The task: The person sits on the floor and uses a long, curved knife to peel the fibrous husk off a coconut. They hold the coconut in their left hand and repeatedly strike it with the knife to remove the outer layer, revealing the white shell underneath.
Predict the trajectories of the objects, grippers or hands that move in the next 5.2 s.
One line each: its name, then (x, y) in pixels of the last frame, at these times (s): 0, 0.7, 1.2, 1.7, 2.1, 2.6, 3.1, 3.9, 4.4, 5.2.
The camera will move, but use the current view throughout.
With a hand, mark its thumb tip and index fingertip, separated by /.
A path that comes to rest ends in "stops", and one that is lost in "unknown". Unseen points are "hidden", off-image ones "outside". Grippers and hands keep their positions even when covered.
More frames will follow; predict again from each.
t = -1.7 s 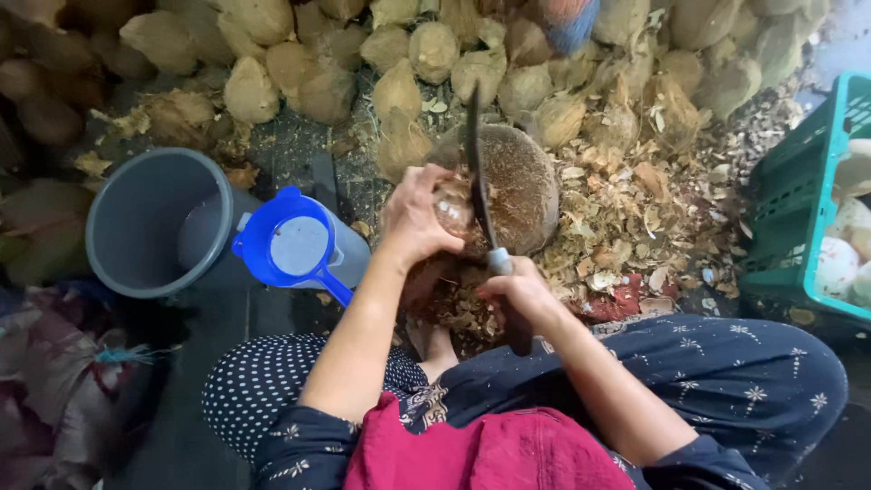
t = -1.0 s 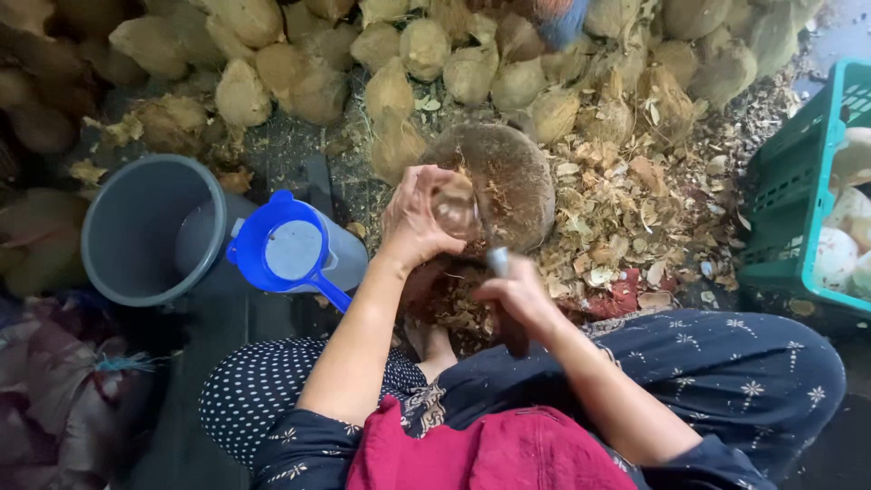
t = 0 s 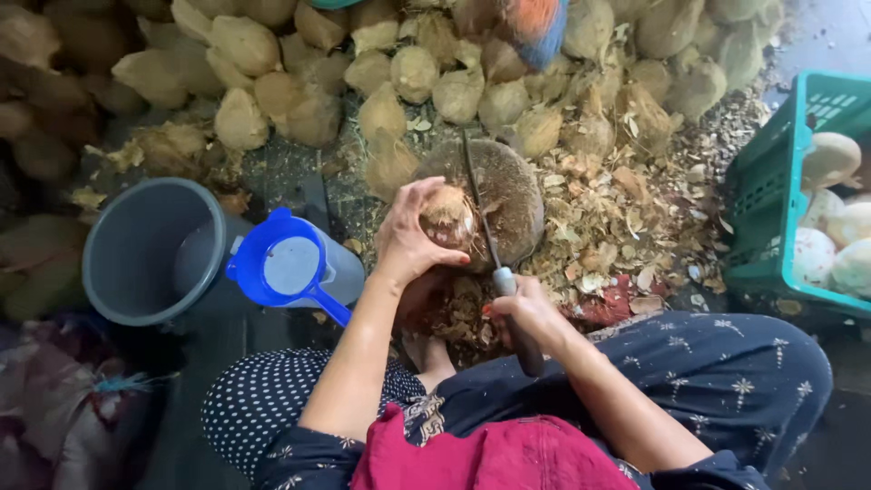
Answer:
long curved knife: (489, 238) (501, 186) (504, 188) (495, 210) (496, 232) (491, 231) (476, 221) (493, 211) (487, 229) (491, 200)
left hand: (467, 265)/(440, 182) (464, 250)/(449, 195) (462, 256)/(444, 196) (461, 247)/(432, 194) (458, 264)/(424, 192) (465, 256)/(438, 191) (473, 248)/(443, 189) (465, 253)/(439, 190) (458, 258)/(433, 191) (462, 247)/(441, 188)
right hand: (487, 310)/(492, 305) (475, 292)/(495, 285) (475, 290)/(497, 282) (482, 295)/(493, 290) (492, 290)/(493, 290) (485, 311)/(483, 298) (484, 302)/(484, 276) (488, 297)/(498, 281) stops

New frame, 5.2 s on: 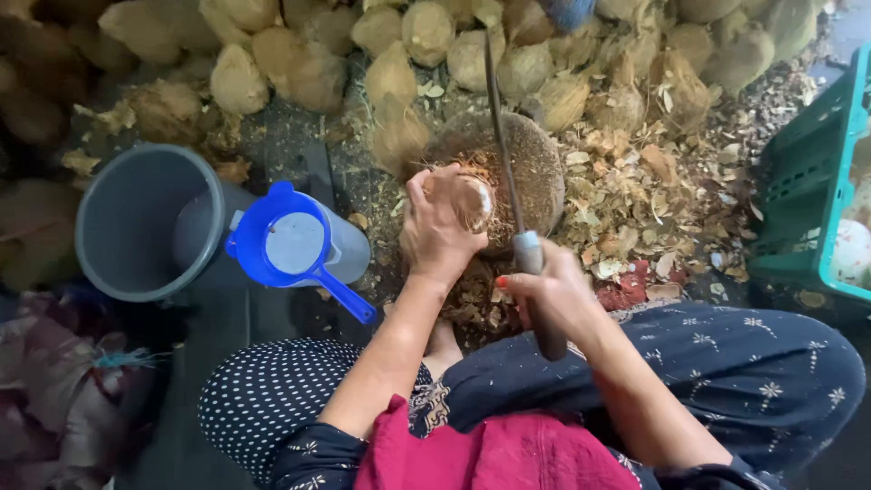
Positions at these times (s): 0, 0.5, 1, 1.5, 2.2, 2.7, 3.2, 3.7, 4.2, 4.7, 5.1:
long curved knife: (510, 184) (508, 186) (495, 207) (492, 204) (504, 179) (499, 211) (513, 195) (518, 201) (501, 198) (503, 201) (507, 207)
left hand: (476, 233)/(456, 169) (476, 236)/(453, 174) (477, 231)/(454, 178) (486, 231)/(451, 184) (477, 236)/(456, 179) (471, 240)/(439, 177) (489, 245)/(465, 159) (486, 242)/(472, 164) (485, 244)/(469, 165) (493, 240)/(471, 164) (484, 238)/(464, 167)
right hand: (499, 285)/(509, 267) (497, 289)/(508, 272) (494, 299)/(499, 288) (489, 296)/(499, 288) (500, 303)/(509, 282) (497, 292)/(506, 285) (508, 293)/(513, 280) (503, 288)/(513, 282) (492, 295)/(502, 289) (494, 296)/(503, 288) (492, 288)/(502, 292)

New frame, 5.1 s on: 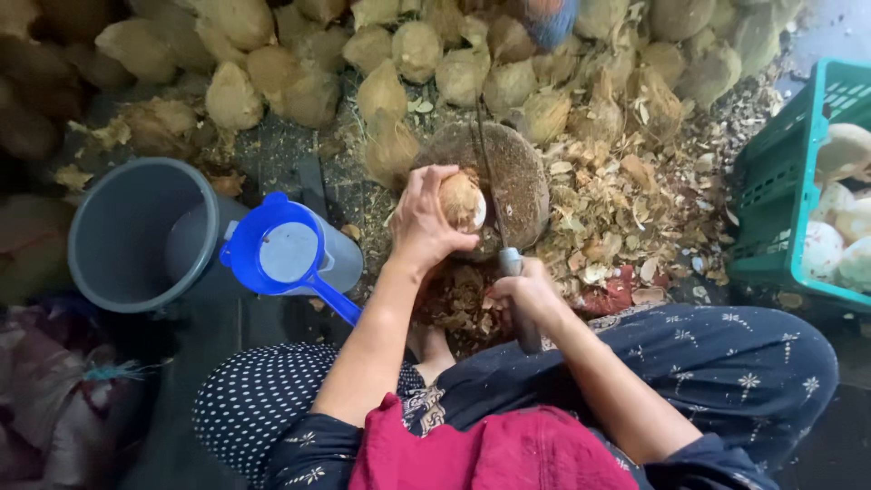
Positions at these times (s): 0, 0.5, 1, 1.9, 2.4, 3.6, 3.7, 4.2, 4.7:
partly peeled coconut: (459, 203) (452, 209) (463, 218) (467, 205) (459, 211) (458, 207) (457, 207) (477, 199) (477, 202)
long curved knife: (495, 214) (493, 232) (497, 209) (506, 188) (516, 227) (496, 220) (508, 212) (562, 156) (553, 165)
left hand: (475, 243)/(454, 174) (470, 255)/(441, 174) (470, 256)/(462, 194) (470, 249)/(464, 174) (487, 262)/(454, 175) (454, 254)/(465, 177) (461, 256)/(458, 175) (490, 239)/(479, 168) (488, 234)/(475, 170)
right hand: (483, 292)/(492, 295) (491, 311)/(498, 303) (490, 294)/(496, 290) (500, 297)/(506, 280) (500, 298)/(510, 297) (491, 293)/(499, 293) (503, 294)/(511, 290) (518, 259)/(542, 248) (509, 278)/(527, 266)

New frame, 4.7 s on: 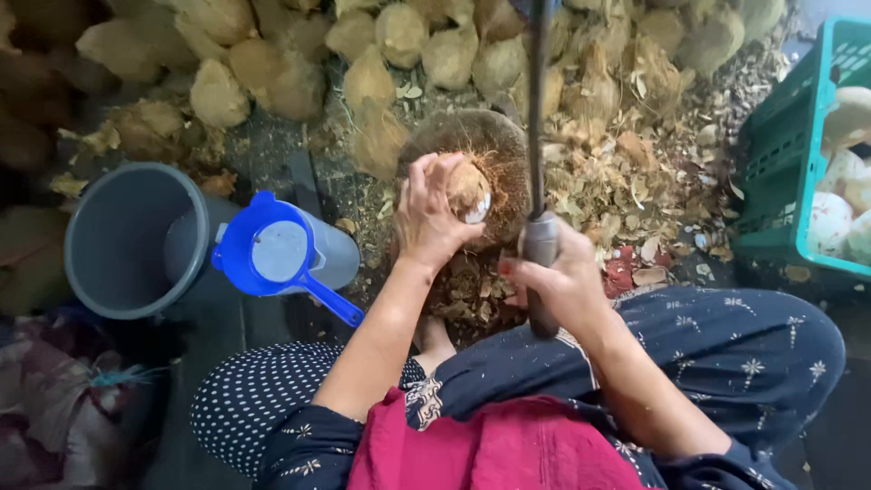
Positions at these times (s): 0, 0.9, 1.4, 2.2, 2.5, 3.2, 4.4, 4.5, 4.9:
partly peeled coconut: (464, 191) (462, 192) (462, 192) (461, 191) (460, 192) (440, 192) (457, 208) (453, 210) (449, 215)
long curved knife: (536, 150) (491, 191) (492, 191) (526, 155) (498, 197) (506, 181) (503, 179) (535, 163) (483, 190)
left hand: (478, 222)/(459, 158) (481, 230)/(455, 162) (483, 226)/(454, 164) (479, 225)/(455, 167) (475, 223)/(455, 169) (476, 226)/(414, 171) (481, 243)/(441, 179) (479, 244)/(436, 179) (486, 233)/(423, 178)
right hand: (496, 269)/(514, 256) (486, 282)/(494, 276) (482, 277)/(490, 273) (488, 264)/(513, 254) (487, 278)/(492, 282) (495, 274)/(502, 268) (499, 286)/(509, 269) (495, 274)/(519, 264) (493, 283)/(497, 260)

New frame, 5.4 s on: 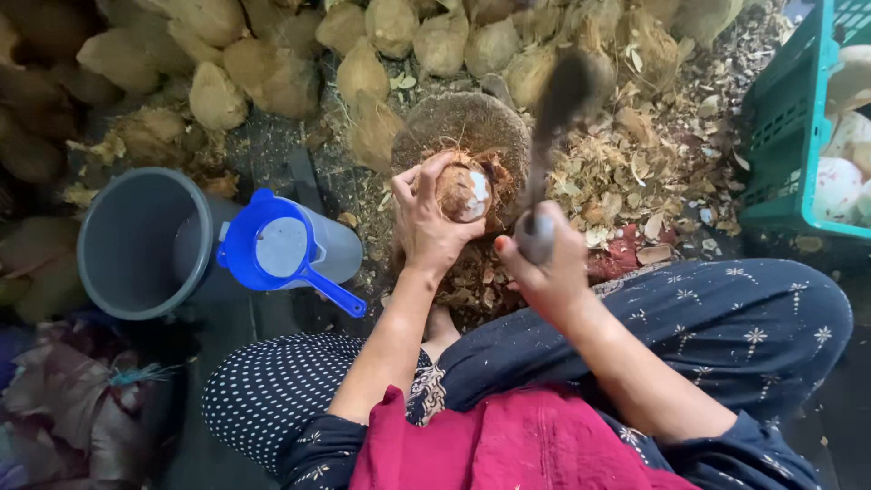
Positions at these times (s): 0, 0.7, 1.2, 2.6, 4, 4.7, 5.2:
partly peeled coconut: (461, 192) (456, 192) (450, 190) (445, 185) (443, 190) (444, 187) (435, 197)
long curved knife: (542, 152) (495, 193) (492, 185) (529, 151) (485, 193) (465, 161) (488, 179)
left hand: (485, 219)/(447, 155) (485, 221)/(438, 157) (480, 221)/(427, 156) (479, 217)/(416, 159) (473, 227)/(418, 146) (470, 221)/(421, 151) (463, 235)/(422, 152)
right hand: (499, 237)/(521, 232) (490, 265)/(498, 258) (489, 267)/(499, 267) (486, 252)/(511, 252) (491, 274)/(497, 266) (473, 264)/(493, 253) (494, 263)/(504, 258)

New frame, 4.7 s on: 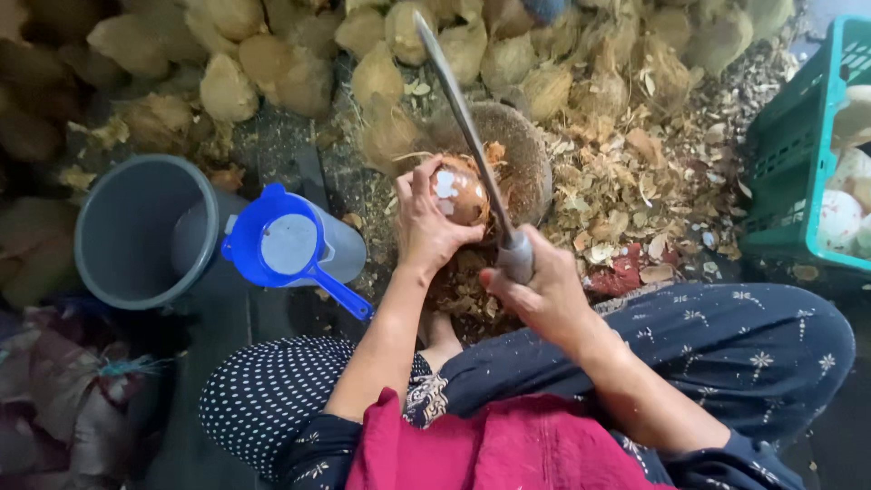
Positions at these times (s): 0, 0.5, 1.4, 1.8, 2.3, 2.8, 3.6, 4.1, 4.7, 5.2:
long curved knife: (485, 170) (502, 189) (481, 160) (482, 192) (498, 200) (487, 207) (493, 193) (497, 200) (486, 174) (474, 169)
right hand: (487, 273)/(507, 264) (504, 273)/(514, 268) (486, 269)/(503, 257) (480, 283)/(487, 271) (494, 272)/(502, 272) (491, 275)/(495, 261) (491, 285)/(497, 274) (492, 273)/(500, 268) (492, 274)/(521, 265) (483, 277)/(497, 259)

